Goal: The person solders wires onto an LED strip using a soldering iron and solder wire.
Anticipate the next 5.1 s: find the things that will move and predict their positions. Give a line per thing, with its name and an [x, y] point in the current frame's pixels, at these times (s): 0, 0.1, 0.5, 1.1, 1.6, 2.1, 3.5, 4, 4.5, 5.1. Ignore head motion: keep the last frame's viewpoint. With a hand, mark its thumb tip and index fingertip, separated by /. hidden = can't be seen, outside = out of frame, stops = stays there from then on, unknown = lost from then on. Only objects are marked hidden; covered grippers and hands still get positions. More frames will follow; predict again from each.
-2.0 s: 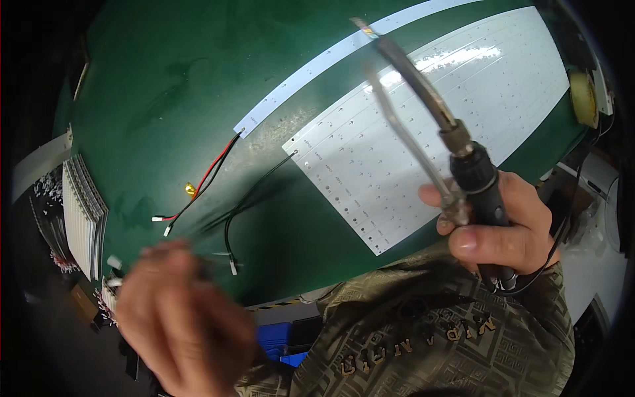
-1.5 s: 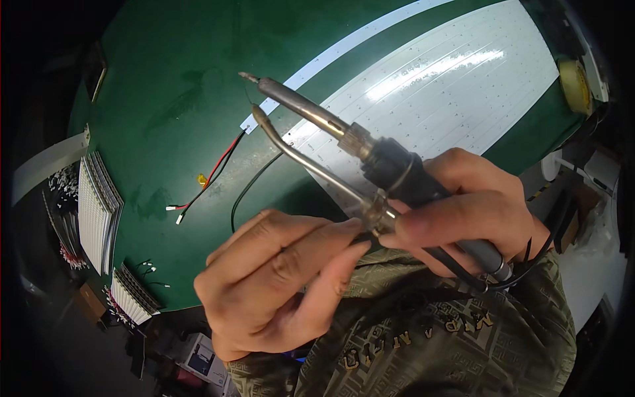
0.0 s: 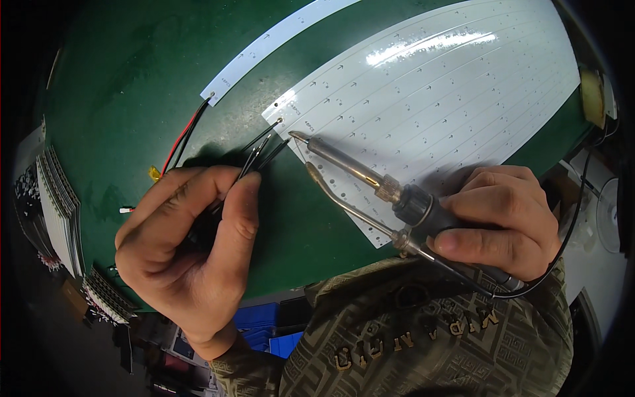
soldering iron with solder feed tube: [412, 205] [414, 207] [422, 210] [444, 217] [428, 216] hidden [454, 183] [459, 230] [438, 234] [435, 233]
bunch of black wires with white connectors: [246, 171] [246, 170] [247, 169] [217, 178] [270, 182] [269, 181] hidden [266, 210] [276, 206] [276, 207]

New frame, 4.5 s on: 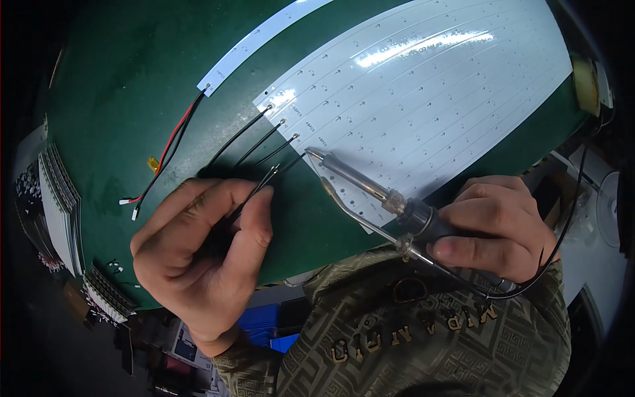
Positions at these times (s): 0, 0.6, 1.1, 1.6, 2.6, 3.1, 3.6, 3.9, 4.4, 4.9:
soldering iron with solder feed tube: [417, 216] [414, 216] [414, 215] [438, 216] [449, 150] [423, 227] [413, 225] [415, 223] [443, 228] [439, 230]
bunch of black wires with white connectors: [256, 191] [255, 191] [254, 190] [253, 188] [264, 191] [269, 192] [274, 190] [273, 189] [273, 190] [280, 203]
right hand: [432, 243]/[434, 244] [430, 243]/[435, 245] [428, 244]/[436, 247] [441, 249]/[451, 251] [434, 219]/[445, 226] [434, 252]/[434, 250] [429, 247]/[429, 249] [429, 247]/[430, 248] [444, 262]/[455, 259] [443, 266]/[451, 258]

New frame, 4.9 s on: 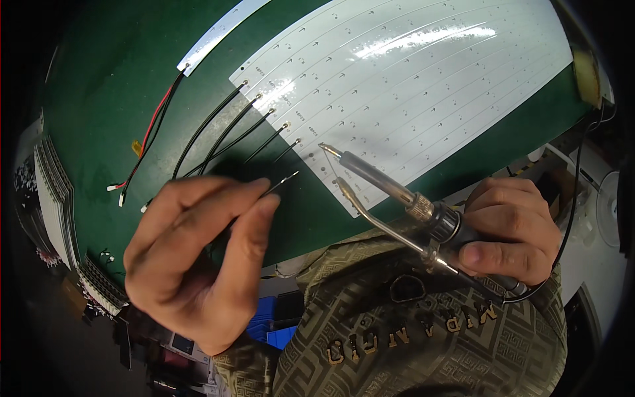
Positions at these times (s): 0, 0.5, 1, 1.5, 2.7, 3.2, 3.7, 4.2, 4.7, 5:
soldering iron with solder feed tube: [442, 222] [427, 222] [414, 218] [431, 227] [425, 227] [424, 227] [423, 227] [430, 235] [446, 233] [458, 230]
bunch of black wires with white connectors: [268, 191] [275, 178] [282, 177] [283, 176] [302, 185] [298, 184] [293, 183] [289, 182] [282, 180] [216, 203]
left hand: [263, 214]/[249, 193] [274, 193]/[265, 185] [281, 193]/[270, 183] [280, 194]/[270, 183] [287, 208]/[287, 195] unknown
right hand: [445, 263]/[455, 254] [438, 258]/[443, 254] [431, 249]/[430, 249] [435, 253]/[439, 251] [439, 258]/[443, 254] [438, 252]/[440, 255] [436, 252]/[437, 255] [437, 254]/[438, 255] [439, 269]/[458, 268] [452, 265]/[477, 272]

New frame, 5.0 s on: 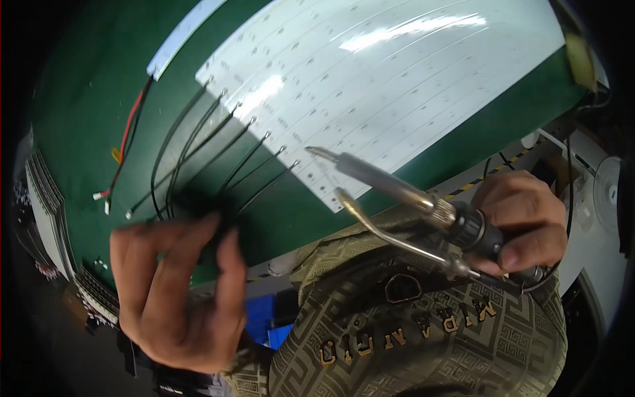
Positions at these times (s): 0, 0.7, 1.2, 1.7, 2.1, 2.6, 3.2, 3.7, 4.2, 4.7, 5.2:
soldering iron with solder feed tube: [466, 226] hidden hidden hidden hidden hidden hidden hidden [603, 107] [588, 86] [584, 81]
left hand: [231, 248]/[219, 233] [480, 207]/[478, 205] unknown

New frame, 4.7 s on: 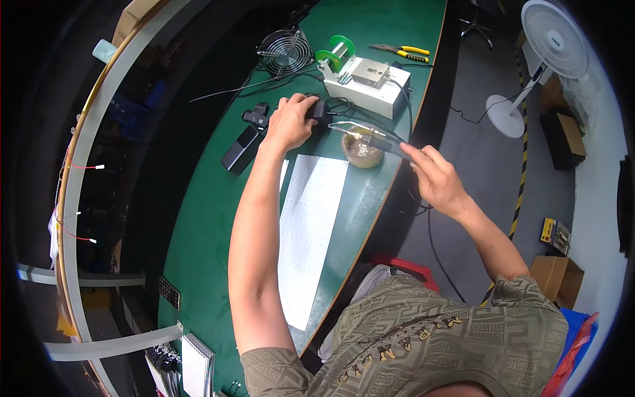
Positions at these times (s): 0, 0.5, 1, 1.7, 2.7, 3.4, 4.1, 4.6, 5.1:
soldering iron with solder feed tube: [382, 144] [385, 139] [381, 109] [377, 140] [377, 142] [423, 111] [382, 62] [375, 63] [376, 64]
left hand: [308, 122]/[312, 101] [365, 166]/[353, 137] [358, 175]/[351, 149] [328, 283]/[327, 270] [313, 301]/[311, 292] [227, 312]/[243, 303] [303, 300]/[318, 279] [300, 311]/[305, 294] [303, 310]/[309, 295]
right hand: [419, 166]/[406, 144] [413, 170]/[406, 146] [413, 142]/[403, 117] [411, 160]/[400, 144] [412, 162]/[393, 140] [439, 141]/[430, 117] [381, 75]/[387, 66] [371, 82]/[382, 72] [372, 82]/[379, 70]

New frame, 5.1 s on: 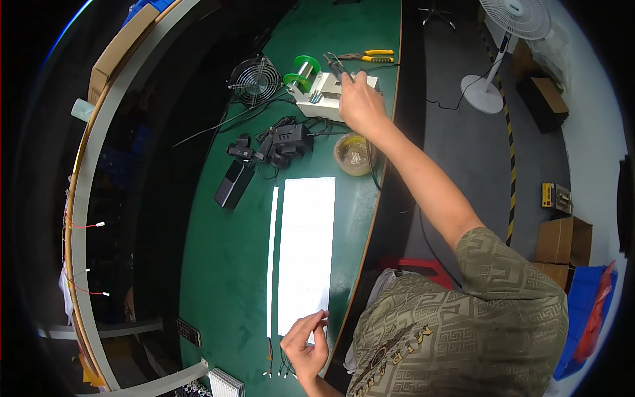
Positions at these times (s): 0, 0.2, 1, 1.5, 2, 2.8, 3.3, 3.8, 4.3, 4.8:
wide white LED strip panel: [306, 258] [306, 258] [306, 258] [307, 268] [309, 282] [281, 368] outside outside stops
left hand: [318, 327]/[321, 312] [321, 328]/[324, 313] [312, 337]/[308, 325] [325, 335]/[283, 336] [312, 342]/[285, 343] [283, 391]/[272, 372] outside outside outside outside
right hand: [342, 95]/[347, 81] [345, 97]/[351, 82] [346, 104]/[349, 82] [325, 186]/[309, 174] [324, 180]/[315, 169] [357, 336]/[347, 345] [318, 332]/[309, 343] [321, 334]/[311, 342] [277, 271]/[266, 272] [275, 273]/[273, 275]

